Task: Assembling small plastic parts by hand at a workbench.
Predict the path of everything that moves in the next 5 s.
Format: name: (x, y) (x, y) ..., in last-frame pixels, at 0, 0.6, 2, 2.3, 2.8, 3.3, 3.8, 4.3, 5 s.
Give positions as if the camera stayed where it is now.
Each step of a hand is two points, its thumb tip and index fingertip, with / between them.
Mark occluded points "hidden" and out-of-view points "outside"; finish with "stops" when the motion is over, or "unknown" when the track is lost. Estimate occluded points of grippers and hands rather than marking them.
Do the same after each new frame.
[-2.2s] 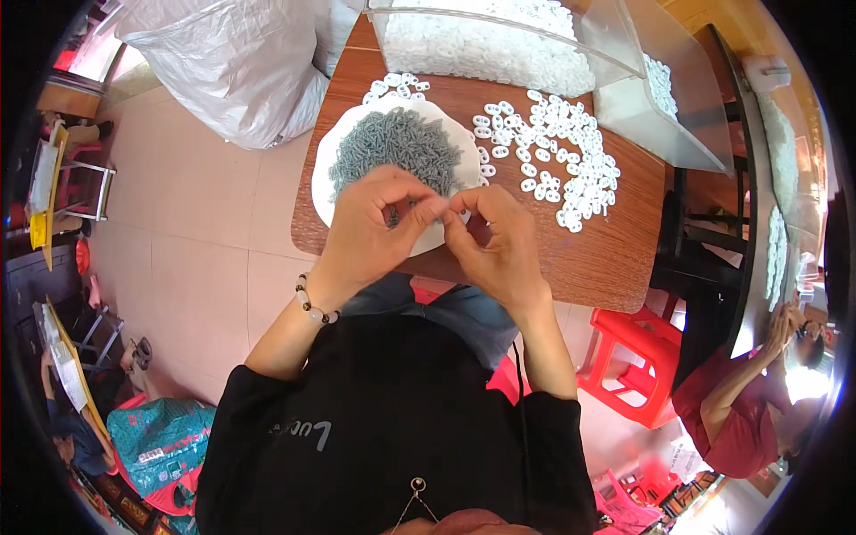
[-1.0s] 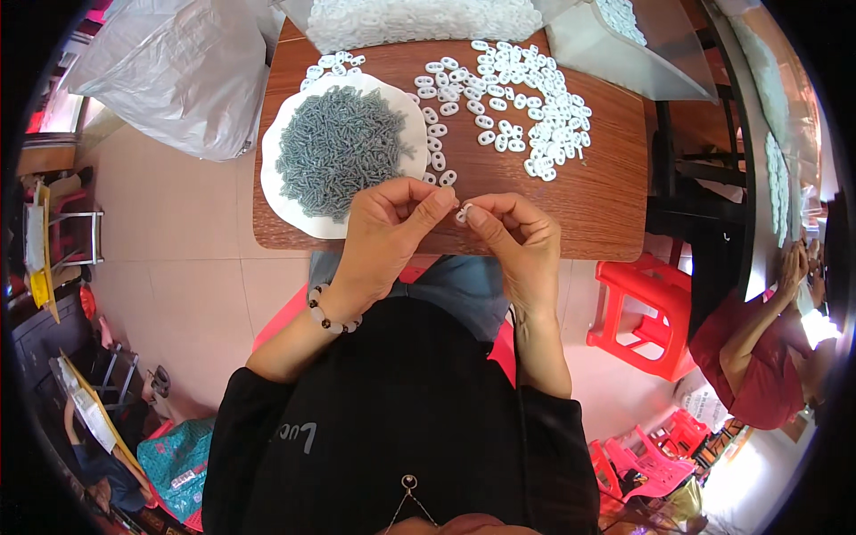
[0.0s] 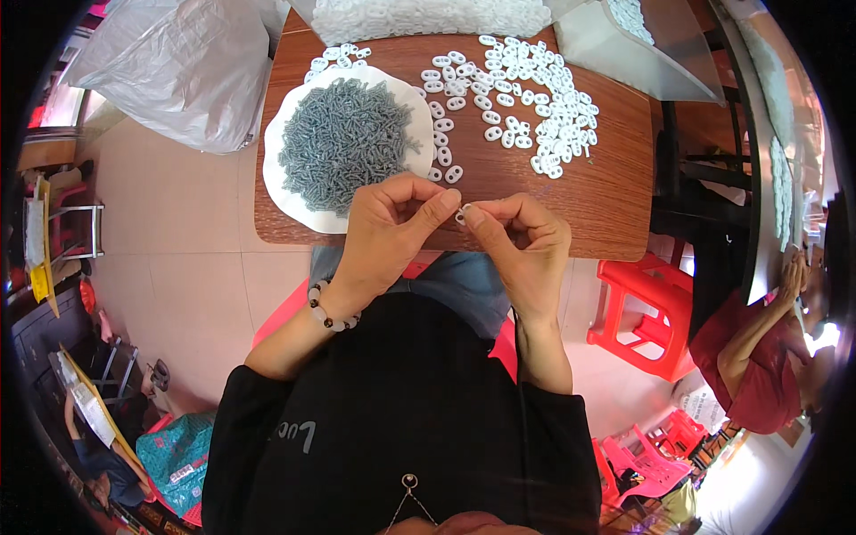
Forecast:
white plastic cord-lock plunger: (461, 214) (464, 216) (459, 215) (455, 215) (486, 210) (550, 224) (545, 222) (547, 209) (529, 230)
small grey spring: hidden hidden hidden (454, 207) (481, 200) (549, 215) (543, 212) (545, 200) (523, 219)
white oval two-hole plastic shell: (508, 138) (508, 138) (508, 138) (508, 138) (508, 138) (508, 138) (515, 161) (521, 188) (508, 203)
left hand: (450, 201)/(451, 207) (455, 206)/(454, 214) (450, 205)/(457, 206) (448, 202)/(455, 206) (435, 179)/(448, 186) (480, 170)/(478, 147) (507, 146)/(507, 129) (520, 195)/(522, 183) (493, 199)/(505, 196)
right hand: (474, 214)/(475, 212) (473, 217)/(476, 217) (472, 216)/(472, 215) (469, 215)/(469, 214) (497, 212)/(497, 209) (560, 224)/(556, 221) (557, 223)/(553, 221) (559, 210)/(553, 207) (538, 227)/(539, 227)

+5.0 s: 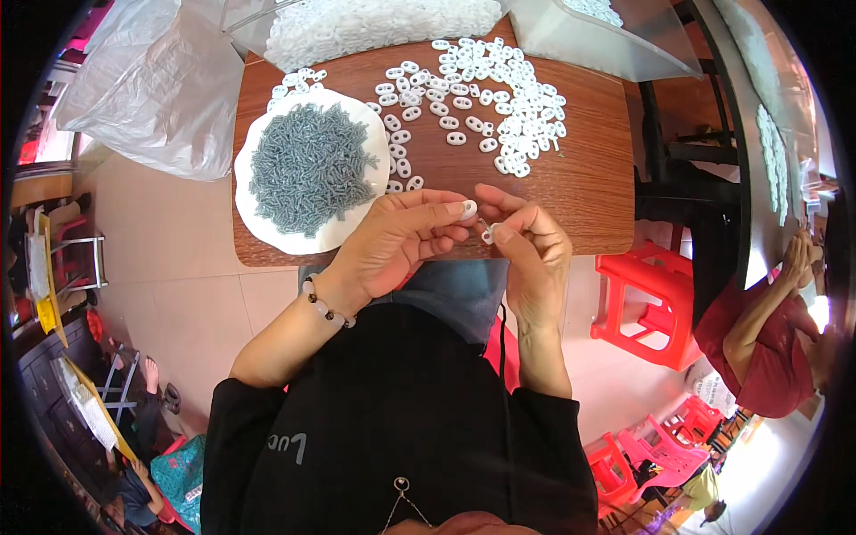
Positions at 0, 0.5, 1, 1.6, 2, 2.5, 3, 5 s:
white plastic cord-lock plunger: (490, 234) (480, 240) (474, 236) (472, 235) (466, 230) (474, 245) (478, 267) (506, 256)
white oval two-hole plastic shell: (467, 209) (467, 212) (464, 211) (464, 212) (465, 215) (468, 231) (475, 254) (503, 244)
left hand: (450, 206)/(465, 201) (449, 207)/(461, 210) (444, 204)/(457, 209) (443, 206)/(456, 210) (447, 215)/(456, 212) (451, 230)/(458, 228) (457, 254)/(463, 247) (484, 244)/(495, 243)
right hand: (499, 230)/(500, 230) (489, 234)/(494, 241) (484, 228)/(490, 240) (483, 228)/(490, 241) (481, 226)/(484, 238) (478, 240)/(477, 207) (490, 273)/(458, 222) (520, 269)/(493, 215)

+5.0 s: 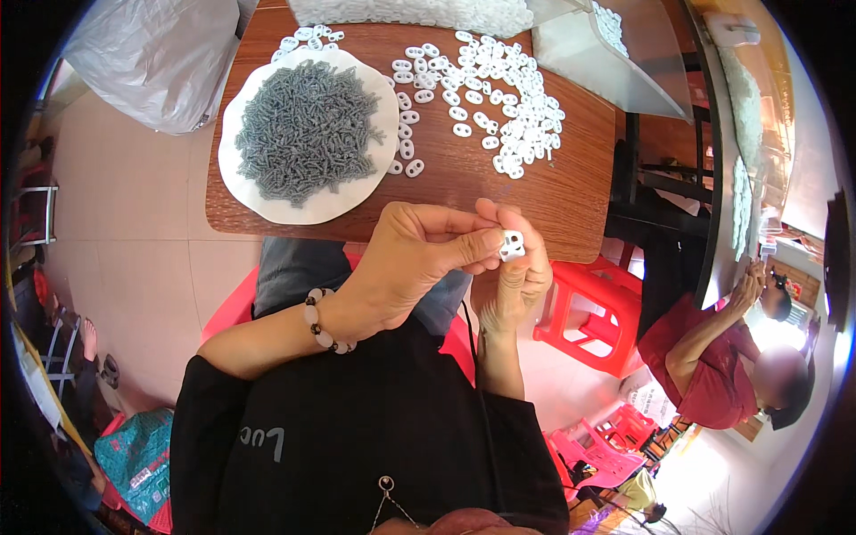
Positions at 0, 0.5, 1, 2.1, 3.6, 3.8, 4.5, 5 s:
white plastic cord-lock plunger: (512, 253) (513, 253) (510, 254) (509, 240) (525, 187) stops
white oval two-hole plastic shell: (512, 241) (512, 243) (510, 246) (508, 232) (525, 180) (524, 179) (518, 175) (521, 184)
left hand: (496, 238)/(500, 238) (494, 244)/(500, 236) (496, 250)/(507, 235) (488, 236)/(497, 221) (507, 186)/(516, 176) (507, 185)/(515, 175) (493, 183)/(503, 176) (514, 206)/(532, 202)
right hand: (526, 266)/(500, 211) (518, 279)/(495, 214) (515, 273)/(492, 227) (516, 260)/(494, 216) (536, 197)/(512, 149) (540, 195)/(510, 146) (543, 184)/(502, 146) (535, 171)/(502, 186)

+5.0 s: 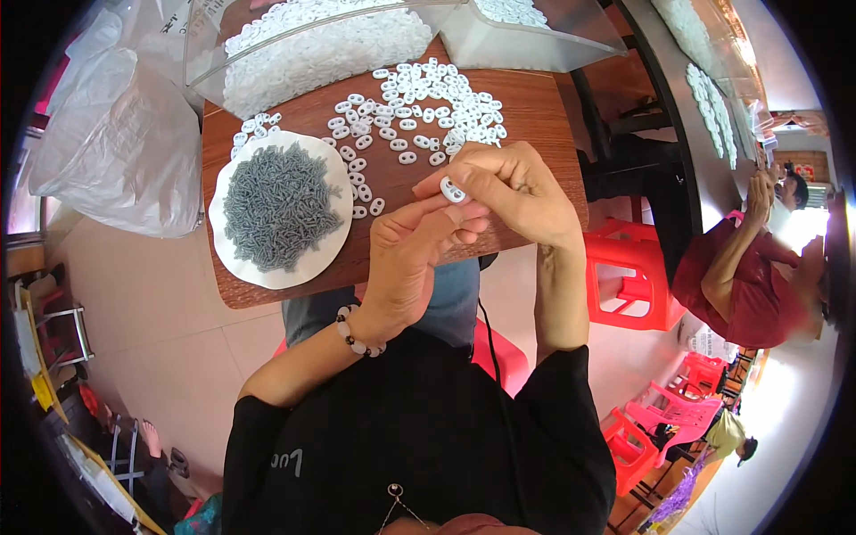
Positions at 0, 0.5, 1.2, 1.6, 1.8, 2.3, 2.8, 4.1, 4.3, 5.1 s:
white plastic cord-lock plunger: (452, 191) (457, 187) (460, 187) (464, 189) (467, 189) (453, 186) (469, 184) stops
white oval two-hole plastic shell: (453, 189) (459, 184) (460, 183) (466, 186) (467, 187) (453, 181) (469, 179) stops
left hand: (453, 210)/(473, 200) (456, 202)/(477, 198) (457, 200)/(477, 191) (468, 203)/(487, 189) (471, 201)/(490, 191) (463, 201)/(480, 189) (448, 178)/(456, 179) (455, 184)/(458, 179) (456, 172)/(461, 169) (453, 177)/(458, 174)
right hand: (459, 173)/(440, 197) (463, 170)/(444, 189) (466, 171)/(445, 185) (471, 178)/(476, 184) (465, 172)/(479, 182) (468, 179)/(464, 184) (483, 174)/(475, 174) (478, 184)/(471, 173) (478, 177)/(473, 163) (475, 183)/(473, 167)

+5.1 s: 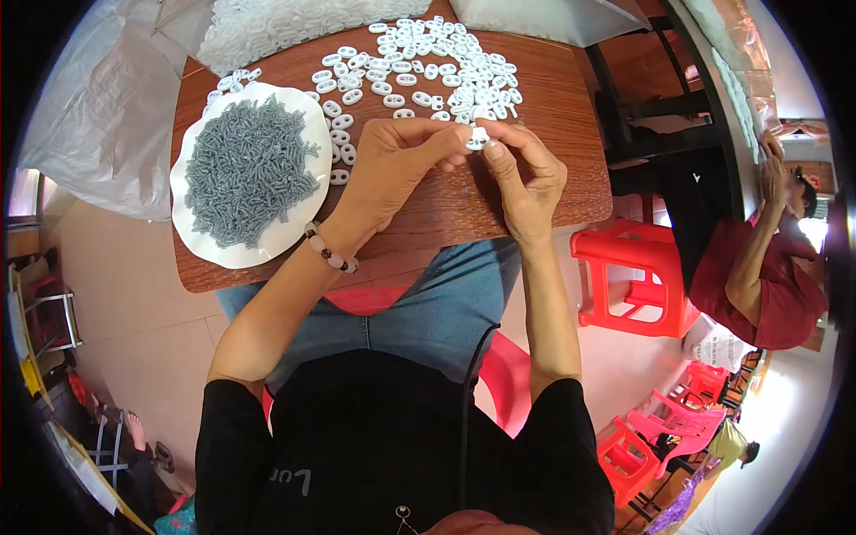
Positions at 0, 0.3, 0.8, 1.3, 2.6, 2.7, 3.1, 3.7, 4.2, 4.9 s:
white plastic cord-lock plunger: (476, 144) (476, 145) (476, 145) (491, 127) hidden hidden hidden hidden hidden hidden
white oval two-hole plastic shell: (479, 135) (478, 135) (478, 136) (489, 120) hidden hidden hidden hidden hidden hidden
left hand: (461, 135)/(467, 136) (462, 138)/(467, 136) (461, 139)/(466, 137) (457, 127)/(466, 136) (469, 143)/(471, 171) (459, 135)/(461, 165) (454, 133)/(434, 169) (456, 129)/(457, 158) (451, 128)/(455, 158) (452, 128)/(461, 150)

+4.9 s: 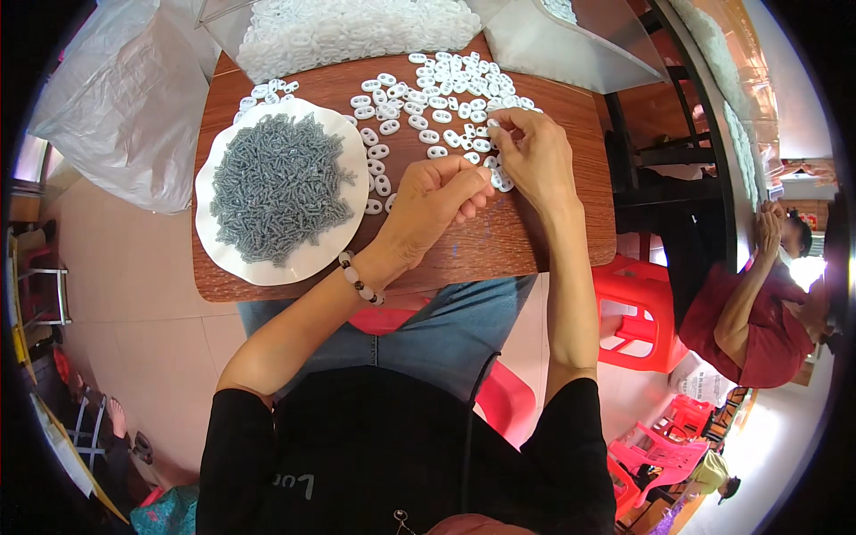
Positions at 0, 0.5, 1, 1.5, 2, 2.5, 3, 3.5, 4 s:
white oval two-hole plastic shell: (494, 124) (495, 173) (494, 210) (446, 209) (392, 209) (240, 185) (279, 191) (258, 176) hidden
white plastic cord-lock plunger: hidden hidden hidden hidden hidden (482, 146) (486, 176) (449, 182) hidden
left hand: (483, 172)/(488, 192) (477, 164)/(489, 166) (486, 202)/(496, 205) (445, 229)/(453, 230) (378, 213)/(391, 208) (275, 169)/(266, 185) (300, 193)/(293, 178) (291, 165)/(286, 170) (305, 157)/(313, 166)
right hand: (498, 133)/(500, 117) (495, 184)/(498, 162) (487, 229)/(496, 196) (520, 130)/(523, 123) (500, 138)/(500, 127) (495, 148)/(493, 139) (487, 180)/(486, 171) (453, 186)/(455, 178) (357, 181)/(351, 168)

